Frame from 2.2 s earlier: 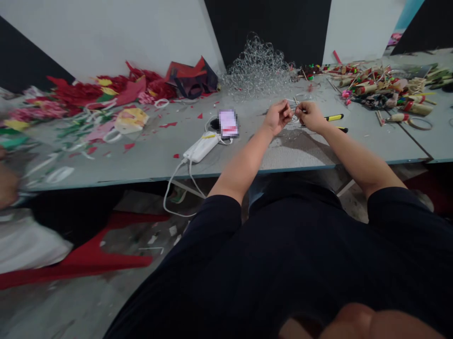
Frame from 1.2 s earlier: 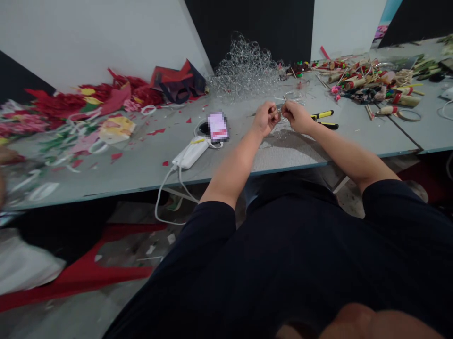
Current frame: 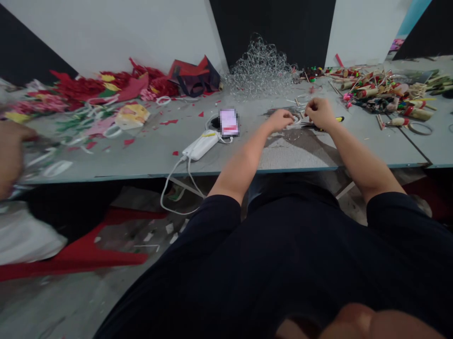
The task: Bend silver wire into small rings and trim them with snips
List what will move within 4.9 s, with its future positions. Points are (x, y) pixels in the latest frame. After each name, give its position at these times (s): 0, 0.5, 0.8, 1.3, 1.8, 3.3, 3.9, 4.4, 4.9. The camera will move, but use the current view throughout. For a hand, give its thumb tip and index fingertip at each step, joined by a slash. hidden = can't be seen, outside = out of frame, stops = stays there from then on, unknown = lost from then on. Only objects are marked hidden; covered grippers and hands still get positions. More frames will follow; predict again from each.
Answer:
right hand: (296, 108)/(306, 111) (289, 118)/(297, 118) (294, 122)/(297, 120) (294, 116)/(302, 116) (291, 114)/(303, 113) (290, 124)/(298, 122) (291, 121)/(298, 121) (291, 129)/(295, 125) (290, 125)/(294, 122)

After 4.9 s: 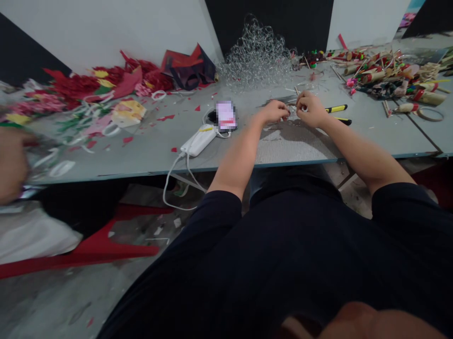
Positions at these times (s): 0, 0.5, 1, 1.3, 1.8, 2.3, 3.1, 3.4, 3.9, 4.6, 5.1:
yellow and black pliers: (332, 113) (332, 113) (332, 113) (324, 114) (325, 86) (314, 101) (309, 107) (308, 107) (307, 107) (308, 107) (322, 106)
left hand: (294, 116)/(289, 115) (292, 116)/(289, 114) (290, 108)/(284, 108) (287, 104)/(281, 106) (282, 100)/(280, 100) (285, 102)/(283, 104) (286, 108)/(284, 108) (285, 108)/(283, 108) (284, 106)/(283, 106) (284, 104)/(282, 103) (282, 102)/(280, 100)
right hand: (290, 115)/(294, 112) (287, 113)/(297, 110) (289, 107)/(294, 100) (318, 125)/(320, 108) (319, 81)/(316, 88) (318, 110)/(315, 101) (305, 111)/(309, 106) (305, 110)/(309, 108) (302, 113)/(309, 109) (314, 114)/(310, 108) (317, 117)/(325, 108)

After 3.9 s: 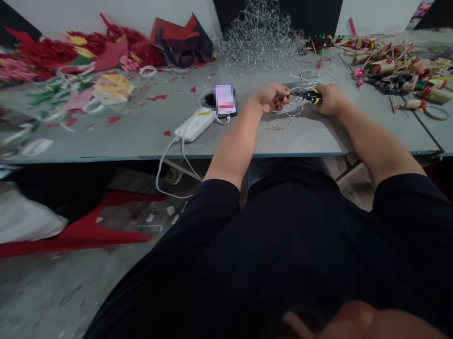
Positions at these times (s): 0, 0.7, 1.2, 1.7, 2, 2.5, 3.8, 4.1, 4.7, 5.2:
yellow and black pliers: (314, 96) (314, 96) (329, 96) (328, 109) (345, 104) stops
left hand: (287, 94)/(287, 94) (288, 92)/(286, 91) (286, 89)/(284, 87) (287, 88)/(282, 88) (289, 87)/(285, 90) (291, 90)/(289, 92) (293, 87)/(289, 90) stops
right hand: (306, 103)/(314, 100) (317, 106)/(314, 99) (321, 109)/(329, 100) (311, 111)/(323, 105) (301, 96)/(315, 97) (290, 99)/(300, 98) (291, 90)/(305, 97) (289, 95)/(302, 97) (296, 100)/(300, 103) (302, 98)/(302, 100)

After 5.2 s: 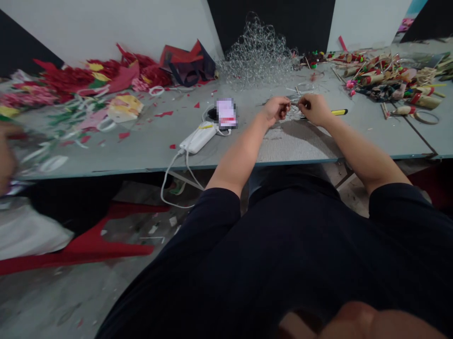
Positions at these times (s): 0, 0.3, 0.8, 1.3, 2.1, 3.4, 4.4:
yellow and black pliers: (334, 115) (334, 115) (334, 115) (334, 115) (334, 115) (334, 115) (323, 119)
left hand: (291, 101)/(287, 104) (292, 100)/(286, 103) (293, 105)/(287, 105) (294, 105)/(288, 106) (294, 106)/(290, 107) (298, 102)/(295, 106) (280, 83)/(286, 96)
right hand: (298, 109)/(298, 110) (295, 106)/(296, 108) (289, 105)/(298, 108) (290, 109)/(295, 109) (290, 116)/(298, 115) (287, 103)/(299, 104) (311, 123)/(320, 107)

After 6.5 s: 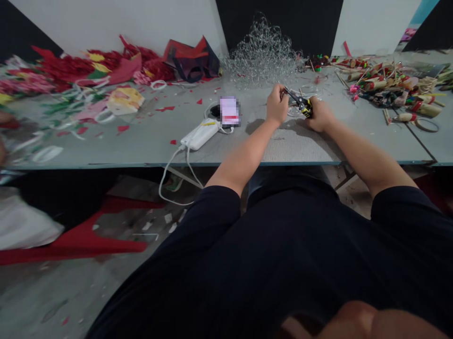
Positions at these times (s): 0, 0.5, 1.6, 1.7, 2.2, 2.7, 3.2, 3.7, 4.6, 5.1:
yellow and black pliers: (304, 105) (303, 106) (307, 105) (309, 104) (326, 113) (330, 115) (329, 114) (322, 98) (314, 102) (313, 104)
looped silver wire piece: (288, 97) (289, 99) (289, 102) (289, 103) (299, 114) (302, 126) stops
thin silver wire strand: hidden hidden hidden hidden hidden hidden (285, 107) (288, 102) (294, 92) (294, 93)
left hand: (294, 94)/(286, 96) (292, 94)/(288, 96) (298, 84)/(283, 99) (299, 85)/(283, 99) (297, 109)/(295, 109) (300, 117)/(297, 111) (290, 116)/(283, 110) unknown
right hand: (298, 121)/(304, 110) (303, 122)/(304, 111) (307, 121)/(308, 110) (308, 120)/(310, 109) (316, 124)/(321, 115) (321, 125)/(326, 118) (322, 122)/(326, 117) (317, 103)/(319, 103) (307, 112)/(312, 104) (311, 114)/(311, 108)

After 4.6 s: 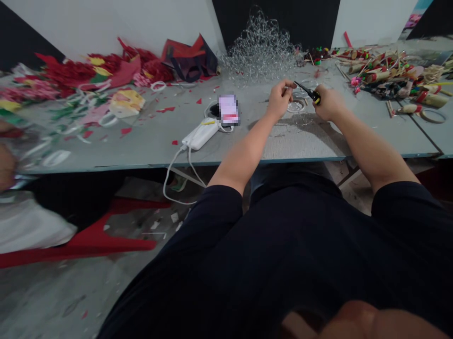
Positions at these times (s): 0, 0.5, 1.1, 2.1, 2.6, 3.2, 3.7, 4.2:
yellow and black pliers: (314, 96) (313, 98) (318, 106) (320, 108) (329, 92) (327, 92) stops
thin silver wire strand: (293, 87) (293, 88) (293, 90) (298, 94) (289, 95) stops
left hand: (301, 85)/(295, 91) (304, 81)/(296, 90) (306, 81)/(289, 92) (306, 90)/(297, 98) (297, 90)/(287, 98) (292, 98)/(286, 101) (292, 99)/(285, 102) (288, 101)/(285, 103)
right hand: (308, 107)/(312, 99) (312, 109)/(311, 102) (308, 125)/(315, 117) (307, 128)/(317, 121) (308, 105)/(319, 103) (310, 103)/(315, 104) (324, 103)/(326, 103) (324, 103)/(327, 104)

